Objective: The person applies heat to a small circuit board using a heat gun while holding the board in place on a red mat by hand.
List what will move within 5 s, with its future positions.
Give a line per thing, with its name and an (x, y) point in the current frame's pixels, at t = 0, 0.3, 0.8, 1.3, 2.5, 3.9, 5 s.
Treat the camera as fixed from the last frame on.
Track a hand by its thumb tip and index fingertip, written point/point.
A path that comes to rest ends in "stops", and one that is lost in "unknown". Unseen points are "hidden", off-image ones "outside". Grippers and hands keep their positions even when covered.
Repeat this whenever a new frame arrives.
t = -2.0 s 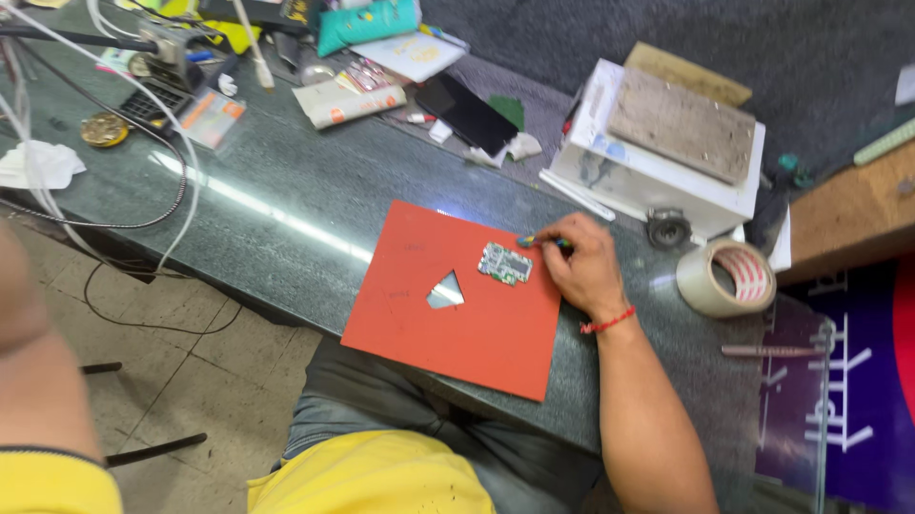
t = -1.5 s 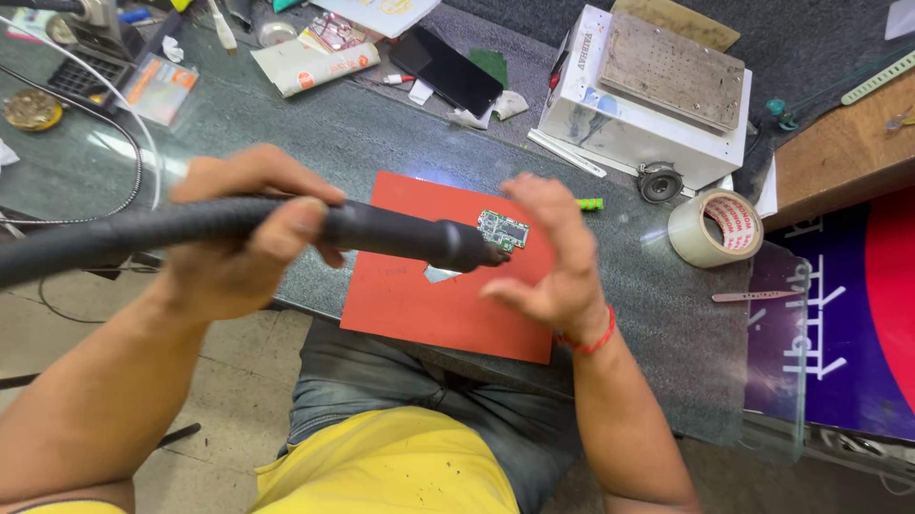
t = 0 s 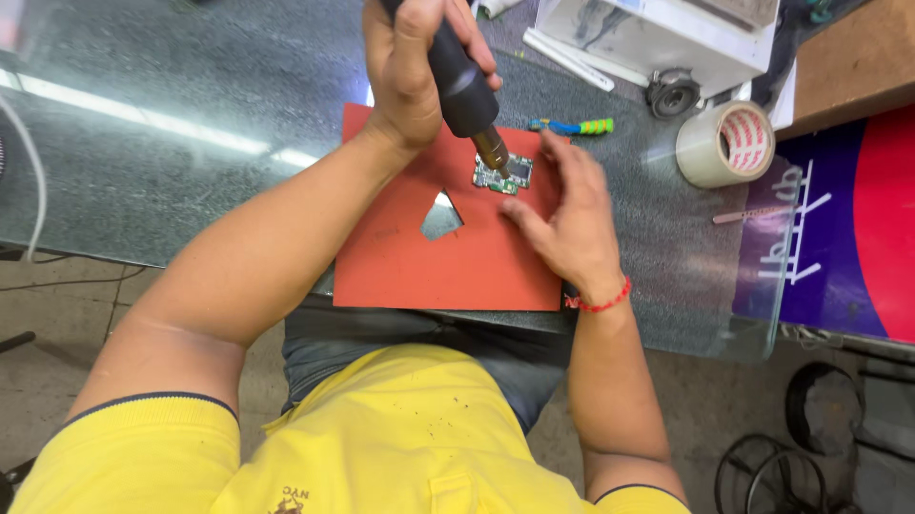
black heat gun with hose: (455, 79) (446, 73) (462, 73) (461, 85) (489, 46) (445, 68) (471, 79)
small green circuit board: (503, 173) (503, 168) (502, 165) (508, 175) (563, 113) (504, 178) (503, 178)
left hand: outside/(455, 32) outside/(443, 35) outside/(466, 42) (437, 15)/(457, 63) (411, 25)/(453, 60) (428, 6)/(447, 61) (453, 19)/(469, 68)
right hand: (514, 201)/(546, 140) (513, 194)/(507, 116) (510, 190)/(522, 101) (515, 197)/(512, 117) (651, 299)/(629, 319) (523, 202)/(525, 154) (520, 200)/(527, 151)

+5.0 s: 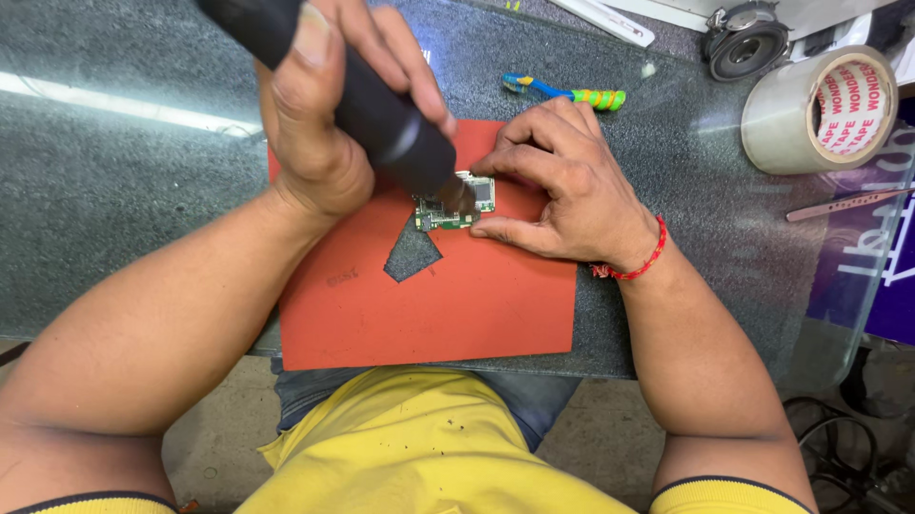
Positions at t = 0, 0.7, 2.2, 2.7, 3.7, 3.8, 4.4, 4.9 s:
black heat gun with hose: (369, 111) (328, 81) (276, 54) (313, 82) (325, 93) (328, 96) (336, 100) (340, 117)
small green circuit board: (456, 204) (446, 203) (452, 185) (466, 165) (468, 182) (475, 183) (472, 189) (481, 178)
left hand: (305, 33)/(376, 81) (271, 10)/(354, 57) (411, 81)/(427, 72) (420, 102)/(404, 90) (435, 127)/(426, 122) (428, 138)/(422, 132) (433, 145)/(425, 129) (430, 151)/(420, 138)
right hand: (477, 238)/(484, 175) (480, 229)/(483, 172) (473, 229)/(493, 139) (475, 206)/(496, 137) (479, 216)/(486, 144) (480, 218)/(488, 147) (482, 227)/(495, 156) (487, 217)/(497, 149)

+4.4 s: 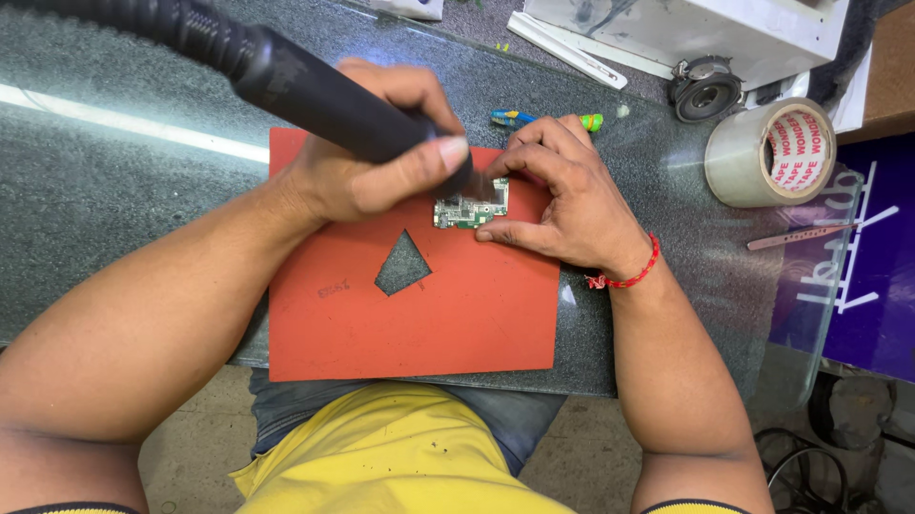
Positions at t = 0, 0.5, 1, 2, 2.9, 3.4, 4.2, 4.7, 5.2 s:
black heat gun with hose: (360, 120) (361, 135) (341, 126) (355, 139) (356, 133) (368, 127) (359, 135) (359, 129) (352, 144)
left hand: (448, 161)/(437, 149) (444, 167)/(431, 157) (420, 157)/(423, 150) (437, 163)/(426, 161) (449, 158)/(431, 153) (444, 148)/(435, 148) (453, 160)/(434, 151) (448, 159)/(432, 157) (444, 174)/(435, 163)

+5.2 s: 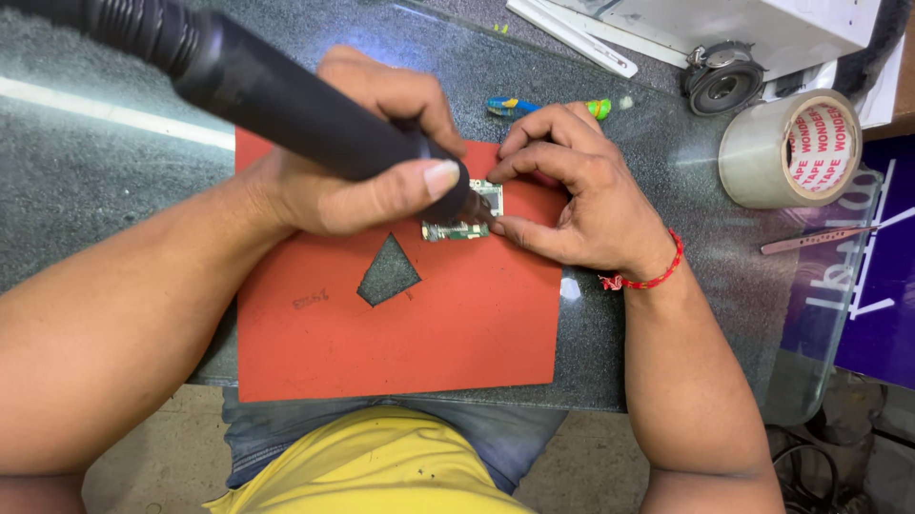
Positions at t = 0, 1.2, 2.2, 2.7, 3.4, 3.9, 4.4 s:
black heat gun with hose: (336, 131) (324, 117) (323, 103) (315, 114) (331, 116) (335, 121) (318, 103)
small green circuit board: (466, 213) (480, 210) (484, 196) (488, 198) (487, 195) (484, 198) (487, 188)
left hand: (442, 171)/(431, 154) (438, 145)/(424, 138) (441, 143)/(419, 138) (434, 165)/(422, 149) (440, 170)/(423, 155) (444, 165)/(422, 150) (429, 157)/(414, 146)
right hand: (498, 229)/(502, 180) (491, 244)/(484, 153) (496, 222)/(499, 135) (498, 225)/(496, 131) (501, 221)/(495, 134) (498, 222)/(493, 135) (498, 212)/(497, 123)

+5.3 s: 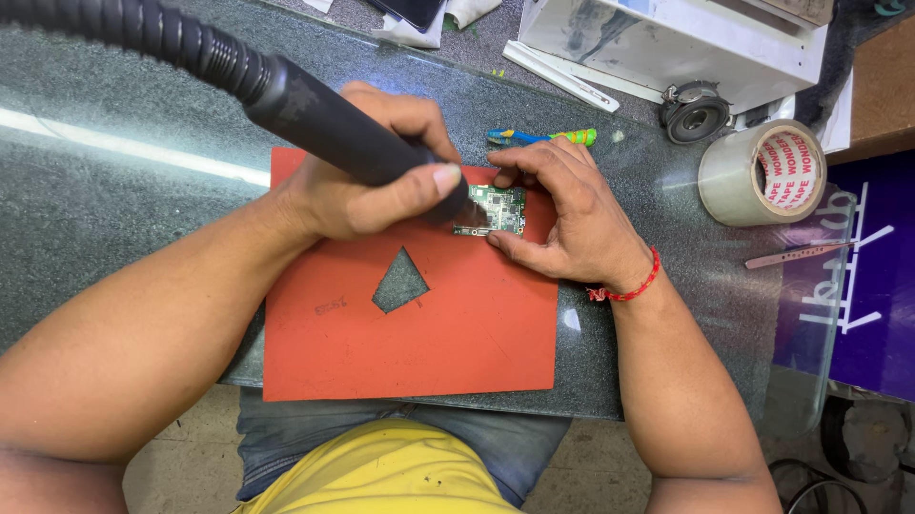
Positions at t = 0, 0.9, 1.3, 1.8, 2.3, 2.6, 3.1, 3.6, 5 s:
black heat gun with hose: (357, 146) (353, 140) (342, 119) (367, 109) (328, 77) (318, 36) (324, 43) (392, 71) (379, 112)
small green circuit board: (492, 210) (491, 209) (484, 210) (451, 210) (365, 235) (365, 235) (365, 235) (365, 235) (484, 205)
left hand: (445, 185)/(434, 176) (445, 179)/(431, 172) (438, 147)/(427, 149) (449, 161)/(427, 167) (400, 109)/(383, 126) (393, 73)/(381, 100) (393, 65)/(384, 84) (466, 86)/(440, 111) (451, 146)/(428, 151)
right hand: (494, 240)/(493, 161) (493, 237)/(490, 159) (492, 236)/(490, 158) (482, 220)/(495, 141) (442, 298)/(440, 278) (205, 473)/(208, 439) outside/(264, 505) (488, 244)/(519, 176) (501, 236)/(508, 175)

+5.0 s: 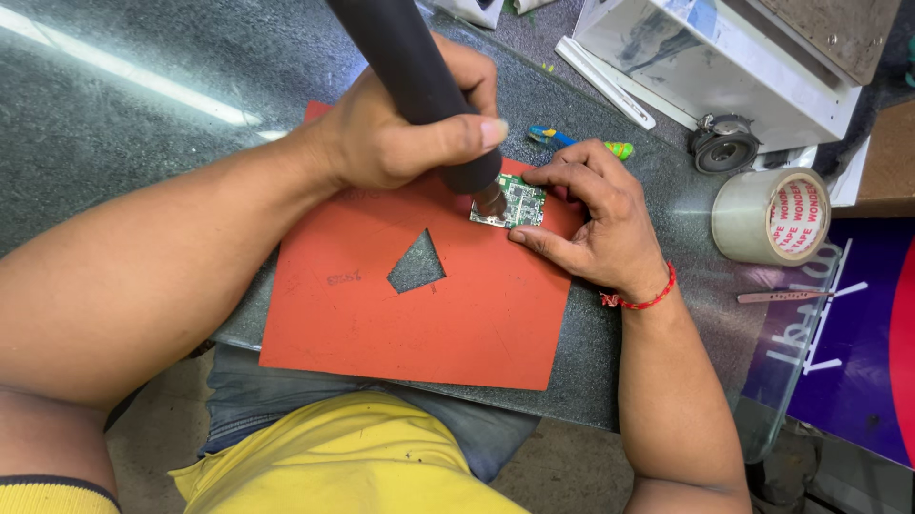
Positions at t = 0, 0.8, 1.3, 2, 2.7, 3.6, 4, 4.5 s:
black heat gun with hose: (426, 93) (431, 101) (413, 77) (419, 70) (438, 101) (421, 124) (418, 98) (427, 93)
small green circuit board: (510, 203) (503, 205) (494, 210) (489, 213) (522, 219) (528, 216) (521, 211) (514, 209)
left hand: (492, 137)/(465, 141) (502, 151)/(473, 152) (489, 119)/(459, 135) (492, 120)/(454, 131) (496, 144)/(482, 148) (485, 151)/(474, 155) (488, 139)/(476, 146) (484, 133)/(469, 141)

